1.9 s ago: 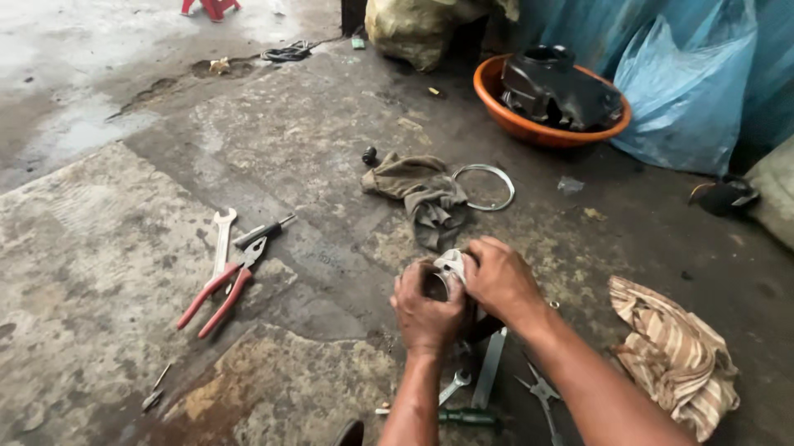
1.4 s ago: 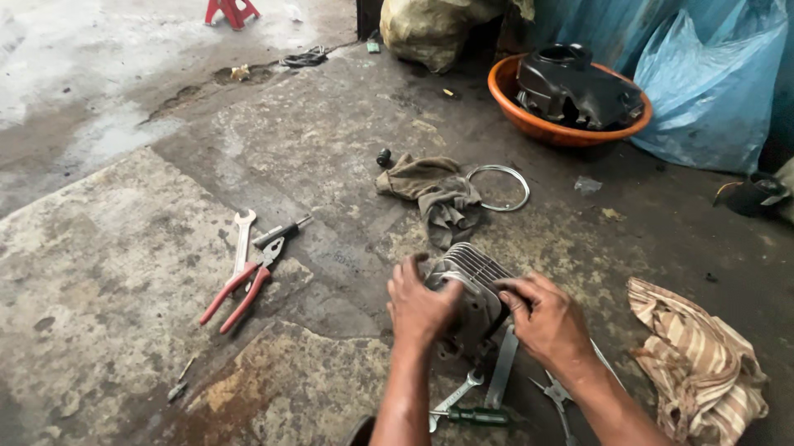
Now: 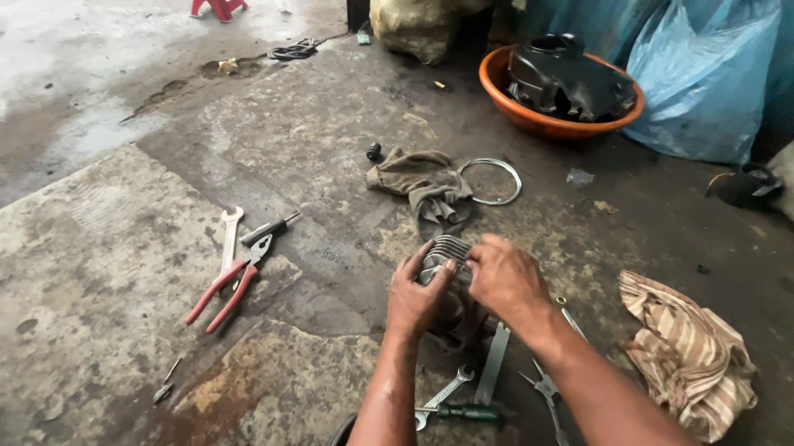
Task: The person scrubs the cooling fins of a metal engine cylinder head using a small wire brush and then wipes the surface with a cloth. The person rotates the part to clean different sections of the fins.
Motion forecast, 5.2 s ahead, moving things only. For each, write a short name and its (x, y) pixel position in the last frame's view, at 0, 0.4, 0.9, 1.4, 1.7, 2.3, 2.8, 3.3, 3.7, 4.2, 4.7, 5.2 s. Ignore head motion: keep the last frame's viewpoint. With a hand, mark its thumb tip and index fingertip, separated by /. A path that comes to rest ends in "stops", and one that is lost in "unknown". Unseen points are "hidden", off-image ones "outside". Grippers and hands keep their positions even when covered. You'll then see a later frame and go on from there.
finned metal engine cylinder: (452, 287) (448, 287) (450, 291) (469, 291) (467, 294) (470, 296) (473, 297) (470, 293) (472, 294) (455, 291) (459, 293) (464, 297)
left hand: (449, 264)/(428, 239) (449, 264)/(425, 240) (455, 271)/(406, 252) (487, 303)/(441, 261) (479, 301)/(439, 259) (481, 306)/(443, 261) (483, 300)/(445, 260) (482, 302)/(444, 257) (483, 299)/(446, 255) (463, 299)/(428, 260) (464, 294)/(429, 259) (474, 304)/(440, 260)
right hand: (473, 259)/(472, 259) (474, 262)/(473, 260) (474, 267)/(475, 265) (509, 275)/(512, 271) (511, 274)/(519, 272) (504, 280)/(507, 274) (511, 276)/(513, 272) (509, 279)/(510, 270) (514, 277)/(509, 264) (540, 294)/(535, 284) (506, 273)/(499, 263) (500, 278)/(502, 271)

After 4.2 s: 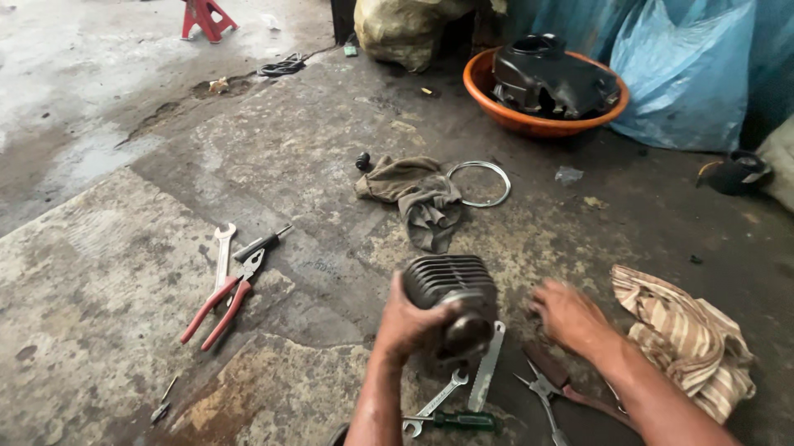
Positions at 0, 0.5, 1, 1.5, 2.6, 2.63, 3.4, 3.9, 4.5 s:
finned metal engine cylinder: (452, 302) (456, 304) (460, 308) (462, 308) (462, 311) (462, 311) (465, 313) (449, 311) (467, 314)
short dark brown abrasive stick: hidden (492, 279) (491, 287) hidden hidden hidden hidden (526, 274) (524, 275)
left hand: (458, 310)/(424, 272) (460, 305)/(426, 271) (470, 315)/(436, 272) (468, 318)/(432, 274) (483, 318)/(435, 256) (483, 318)/(435, 256) (489, 323)/(445, 257) (462, 311)/(422, 267) (489, 324)/(448, 260)
right hand: (539, 301)/(534, 292) (501, 282)/(493, 273) (496, 287)/(498, 281) (549, 334)/(538, 320) (490, 283)/(484, 273) (493, 282)/(488, 274) (501, 301)/(490, 292) (540, 291)/(535, 285) (500, 299)/(484, 288)

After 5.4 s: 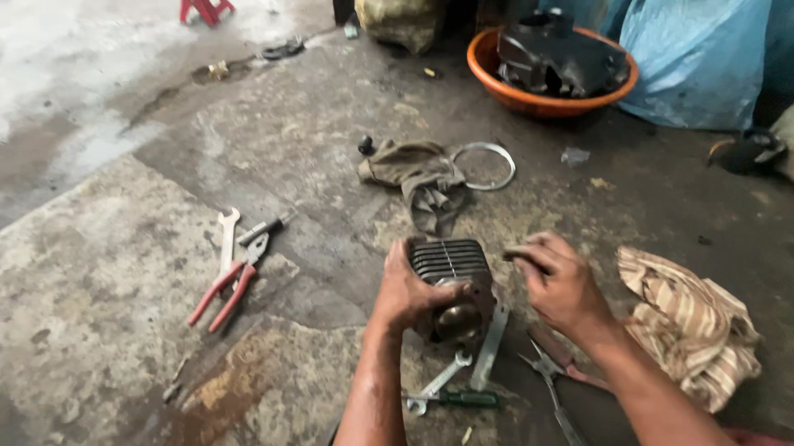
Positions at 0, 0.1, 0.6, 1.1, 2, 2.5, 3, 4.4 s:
finned metal engine cylinder: (452, 290) (456, 292) (467, 284) (466, 291) (468, 288) (473, 289) (471, 294) (448, 286)
short dark brown abrasive stick: (516, 255) (500, 260) hidden hidden hidden hidden hidden (551, 403)
left hand: (463, 287)/(425, 244) (468, 293)/(427, 241) (484, 296)/(437, 238) (488, 294)/(447, 235) (489, 295)/(446, 233) (492, 294)/(451, 236) (487, 298)/(445, 235) (454, 282)/(405, 229)
right hand: (522, 262)/(511, 249) (504, 266)/(495, 254) (509, 270)/(503, 267) (496, 265)/(492, 257) (508, 265)/(503, 265) (508, 267)/(500, 261) (574, 300)/(570, 295) (567, 439)/(590, 413)

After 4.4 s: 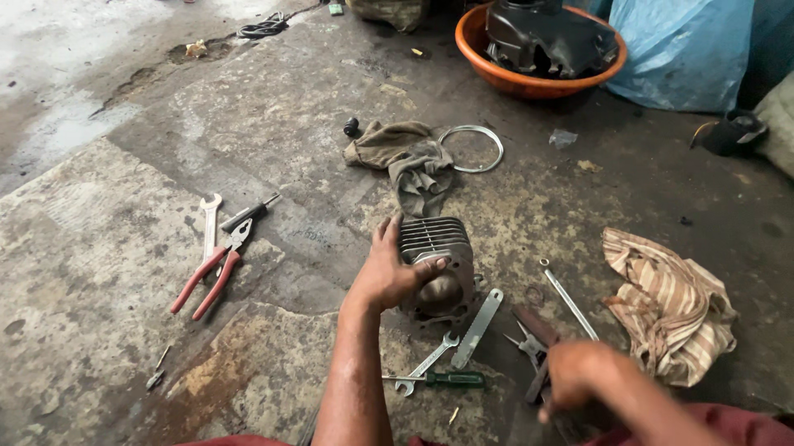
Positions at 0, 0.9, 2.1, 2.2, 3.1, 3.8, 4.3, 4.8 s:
short dark brown abrasive stick: (538, 383) (518, 375) stops
thin dark scraping tool: hidden (477, 246) (442, 244) hidden hidden (468, 252) (458, 257) hidden
left hand: (443, 265)/(393, 212) (452, 276)/(409, 211) stops
right hand: (553, 417)/(575, 391) (484, 255)/(482, 244) (454, 253)/(449, 237) (452, 251)/(449, 238) (455, 246)/(448, 231) (471, 256)/(472, 248) (464, 252)/(466, 246) (450, 250)/(455, 246)

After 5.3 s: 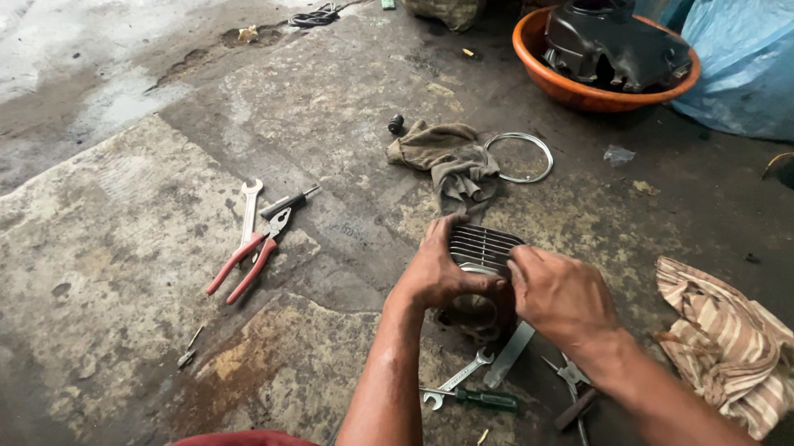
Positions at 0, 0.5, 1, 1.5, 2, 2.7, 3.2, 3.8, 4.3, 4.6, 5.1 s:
thin dark scraping tool: hidden hidden (550, 255) (512, 251) (495, 257) (495, 259) (507, 261) (528, 254) (496, 268) (515, 269) (518, 269)
right hand: (507, 265)/(514, 266) (506, 262)/(511, 262) (545, 264)/(546, 248) (504, 257)/(507, 242) (489, 263)/(497, 248) (489, 258)/(496, 246) (502, 267)/(514, 254) (525, 255)/(531, 242) (496, 271)/(497, 260) (507, 272)/(518, 260) (505, 267)/(518, 252)

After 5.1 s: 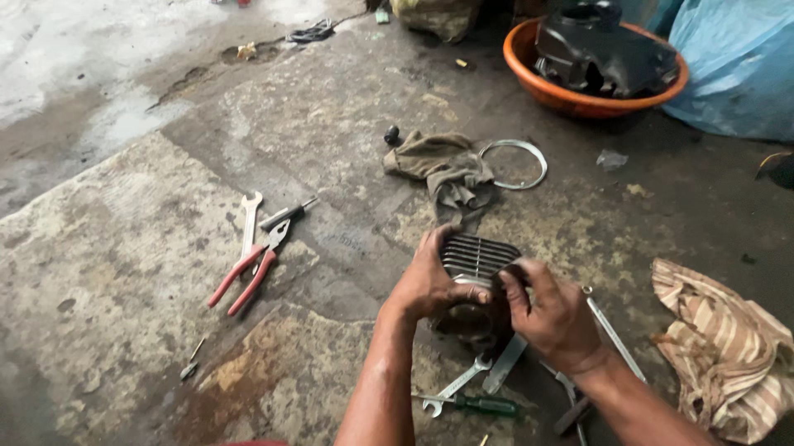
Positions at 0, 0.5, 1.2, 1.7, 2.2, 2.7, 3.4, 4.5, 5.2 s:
thin dark scraping tool: (509, 274) (507, 261) (507, 261) (508, 261) (508, 260) (505, 254) (492, 256) (548, 267) (522, 285)
right hand: (496, 272)/(508, 257) (492, 266)/(504, 254) (497, 273)/(509, 260) (498, 270)/(511, 259) (501, 266)/(514, 252) (496, 267)/(509, 253) (491, 264)/(494, 249) (541, 277)/(544, 255) (530, 299)/(528, 283)

